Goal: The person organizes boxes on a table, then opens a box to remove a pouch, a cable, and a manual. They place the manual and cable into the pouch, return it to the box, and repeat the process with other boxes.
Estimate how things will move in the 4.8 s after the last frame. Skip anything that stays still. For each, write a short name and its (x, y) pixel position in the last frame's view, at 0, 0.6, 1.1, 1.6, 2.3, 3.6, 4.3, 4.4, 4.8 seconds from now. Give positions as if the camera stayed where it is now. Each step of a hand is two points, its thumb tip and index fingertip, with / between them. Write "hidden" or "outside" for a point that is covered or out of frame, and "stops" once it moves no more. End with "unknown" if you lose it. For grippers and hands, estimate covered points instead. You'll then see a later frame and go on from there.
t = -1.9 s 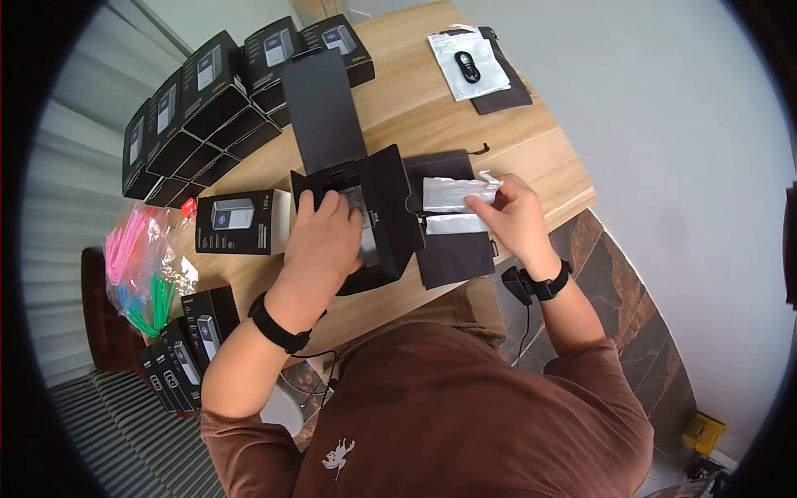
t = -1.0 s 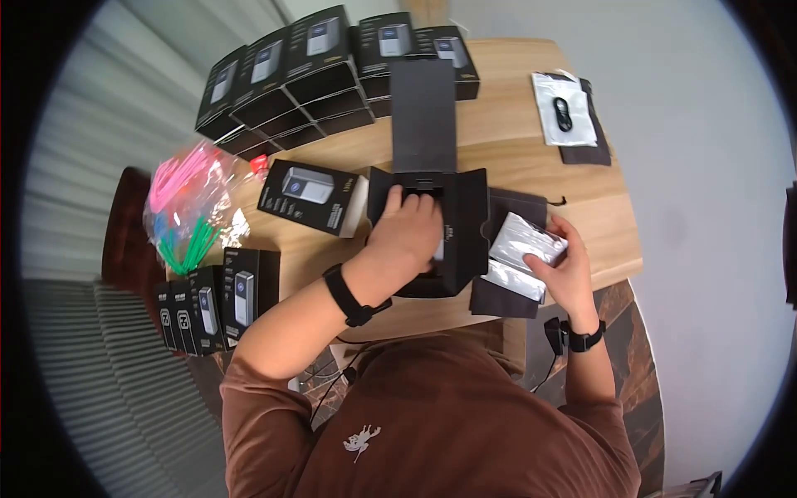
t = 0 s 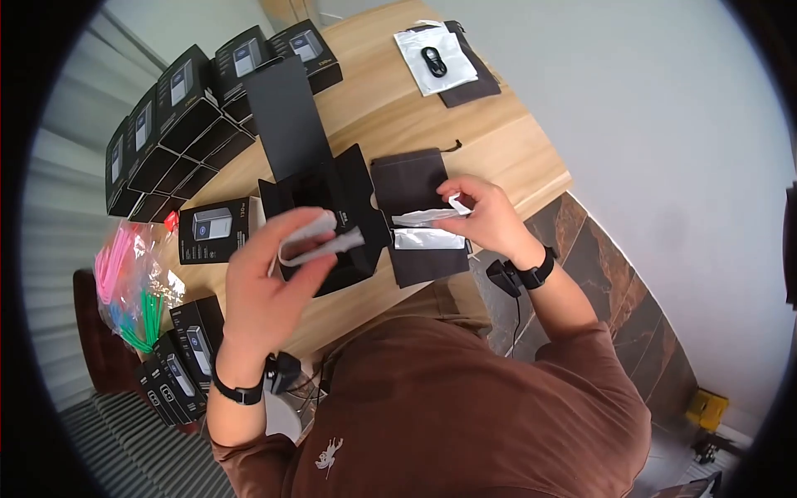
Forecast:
silver plastic bag: (430, 228) (418, 248) (407, 253) (399, 254) (504, 152) (434, 230) (430, 250) (432, 258) (404, 248)
coiled black cable: hidden (406, 247) (393, 255) (391, 252) (482, 156) (469, 230) (473, 255) (454, 268) (446, 258)
white folded paper manual: (318, 242) (367, 323) (411, 377) (415, 346) (428, 253) hidden (402, 213) stops
left hand: (324, 262)/(320, 213) (374, 351)/(373, 283) (401, 388)/(448, 358) (406, 354)/(426, 349) (425, 265)/(443, 255) (399, 276)/(369, 210) (389, 296)/(389, 235) (396, 289)/(402, 247) (352, 237)/(360, 228)
right hand: (441, 222)/(442, 191) (434, 252)/(430, 219) (424, 259)/(422, 236) (419, 257)/(413, 241) (498, 171)/(498, 160) (451, 256)/(448, 201) (455, 266)/(443, 201) (449, 269)/(438, 210) (452, 247)/(447, 235)

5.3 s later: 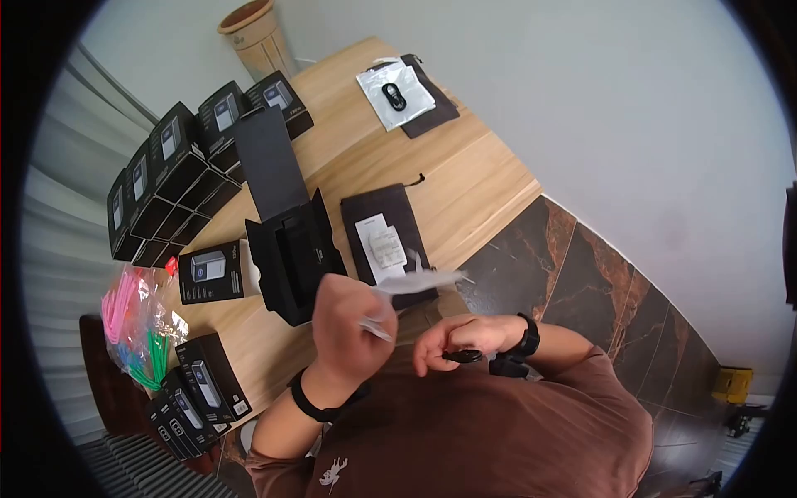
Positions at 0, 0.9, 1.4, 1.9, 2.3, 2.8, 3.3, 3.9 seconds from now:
silver plastic bag: (408, 286) (388, 245) (384, 244) (376, 245) (374, 241) stops
coiled black cable: (462, 356) (421, 224) (404, 209) (394, 230) (388, 247) stops
left hand: (385, 302)/(379, 297) (412, 296)/(411, 289) (399, 290)/(398, 282) (400, 292)/(400, 268) (400, 292)/(386, 259) (398, 292)/(385, 254) (399, 291)/(383, 253) (402, 299)/(384, 253)
right hand: (442, 346)/(420, 370) (403, 205)/(415, 211) (395, 192)/(408, 179) (388, 218)/(381, 221) (386, 234)/(373, 222) (392, 244)/(398, 200) (388, 242)/(383, 209) (385, 244)/(384, 224)

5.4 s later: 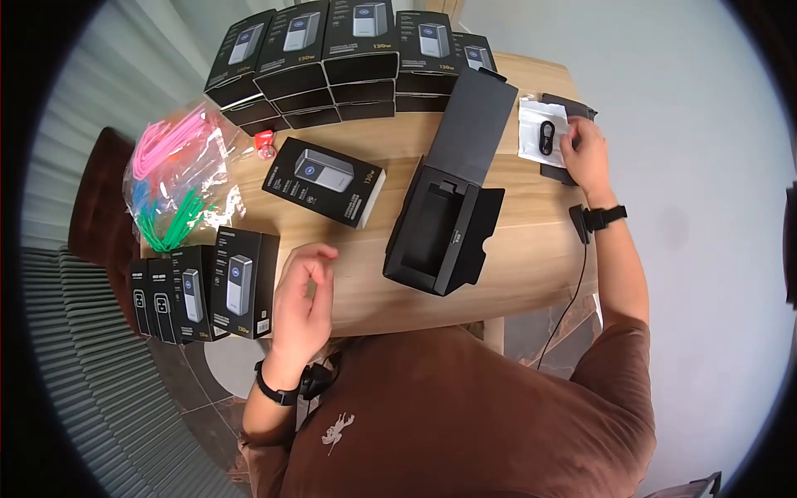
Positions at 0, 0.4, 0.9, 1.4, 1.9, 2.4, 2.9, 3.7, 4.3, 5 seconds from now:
left hand: (326, 273)/(324, 275) (393, 270)/(381, 225) (410, 261)/(393, 211) (423, 287)/(428, 253) (421, 280)/(423, 260) (414, 286)/(414, 251) (405, 298)/(412, 262) (416, 291)/(412, 252) (411, 288)/(415, 277) (413, 288)/(414, 282)
right hand: (568, 136)/(570, 129) (511, 186)/(504, 172) (462, 212)/(488, 173) (460, 212)/(483, 171) (482, 187)/(493, 151) (473, 263)/(460, 251) (463, 281)/(462, 259) (448, 289)/(454, 260) (448, 293)/(447, 279) (444, 292)/(441, 280)

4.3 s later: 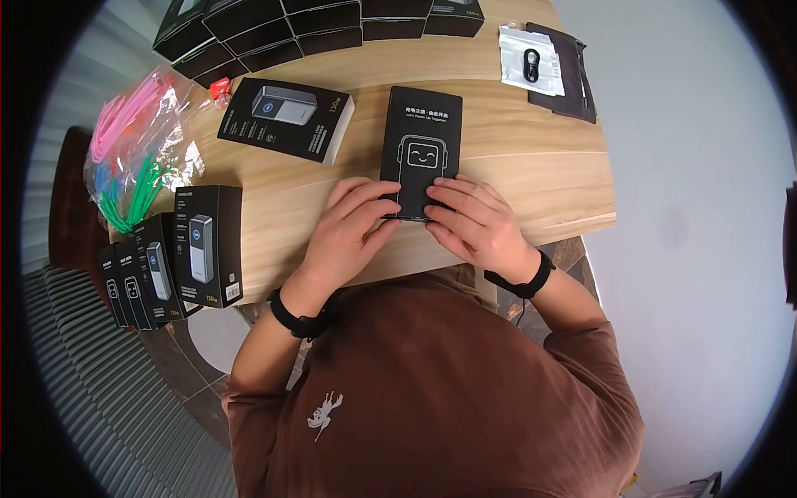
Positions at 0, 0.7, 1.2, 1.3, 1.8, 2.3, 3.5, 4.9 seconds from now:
black hinged box with smiley drawing: (421, 153) (411, 153) (404, 180) (410, 178) (133, 271) (104, 303) (103, 295) (103, 295)
black printed box sleeve: (285, 118) (285, 118) (285, 118) (285, 118) (285, 118) (285, 118) (173, 215) (138, 276)
left hand: (391, 225)/(394, 211) (393, 225)/(394, 217) (421, 242)/(384, 203) (421, 247)/(387, 196) (193, 365)/(110, 330) (124, 338)/(98, 324) (196, 312)/(183, 315) (257, 352)/(242, 358)
right hand: (435, 228)/(432, 210) (430, 227)/(425, 213) (446, 254)/(440, 257) (461, 244)/(454, 250) (476, 181)/(471, 180) (351, 153)/(354, 156) (189, 165)/(189, 168) (234, 172)/(239, 170)

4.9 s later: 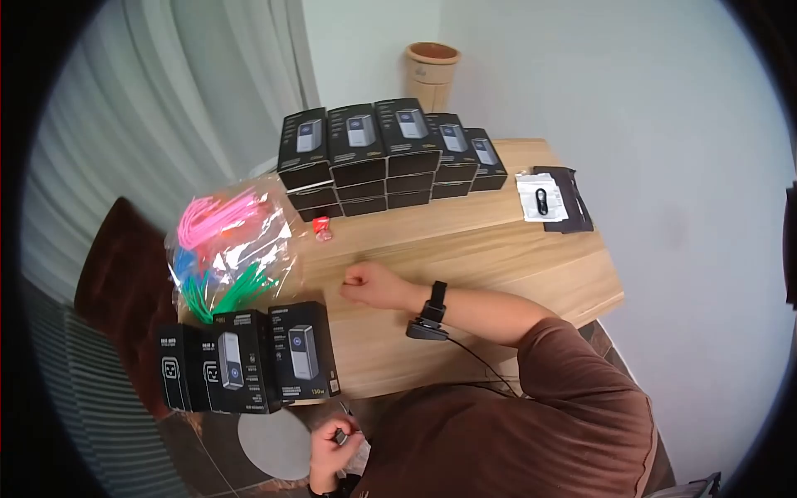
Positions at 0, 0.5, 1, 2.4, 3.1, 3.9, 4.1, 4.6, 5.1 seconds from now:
black printed box sleeve: (484, 157) (484, 157) (481, 154) (464, 307) (459, 305) (371, 279) stops
black hinged box with smiley drawing: hidden hidden hidden hidden (519, 316) (506, 291) (507, 292) (485, 298) (480, 299)
left hand: (362, 432)/(348, 437) (403, 361)/(407, 369) (412, 329)/(419, 330) (429, 315)/(417, 302) (401, 307)/(400, 310) (339, 320)/(338, 321) (367, 340)/(351, 331) (456, 330)/(440, 298) (453, 340)/(430, 300)
right hand: (345, 292)/(348, 291) (499, 209)/(498, 202) (483, 173)/(484, 158) (499, 336)/(489, 307) (503, 345)/(513, 281) (536, 323)/(544, 270) (536, 323)/(541, 270) (505, 328)/(525, 271) (499, 325)/(513, 263)

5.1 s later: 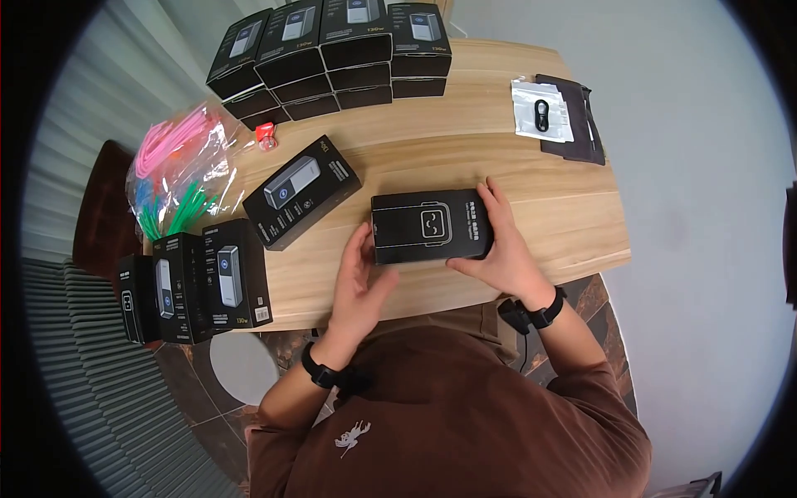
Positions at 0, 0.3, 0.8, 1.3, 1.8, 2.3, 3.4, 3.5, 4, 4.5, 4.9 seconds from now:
black hinged box with smiley drawing: (431, 225) (429, 209) (430, 204) (433, 211) (427, 220) (424, 224) (431, 224) (432, 225) (432, 225) (430, 239) (432, 245)
dark gray drawstring pouch: hidden hidden hidden hidden hidden (426, 220) (426, 220) (426, 220) (430, 196) (434, 222) (426, 208)
left hand: (391, 274)/(364, 220) (379, 268)/(377, 231) (398, 277)/(392, 235) (396, 265)/(383, 206) (429, 253)/(398, 192) (375, 242)/(359, 200) (428, 293)/(426, 273) (428, 293)/(426, 273) (428, 291)/(415, 274) (426, 278)/(408, 257) (425, 253)/(383, 203)
right hand: (455, 263)/(482, 182) (475, 225)/(476, 178) (474, 249)/(466, 207) (462, 199)/(467, 165) (449, 122)/(439, 120) (433, 227)/(431, 210) (474, 235)/(475, 224) (470, 232)/(472, 210) (434, 241)/(430, 217) (447, 217)/(445, 201) (461, 208)/(445, 205)

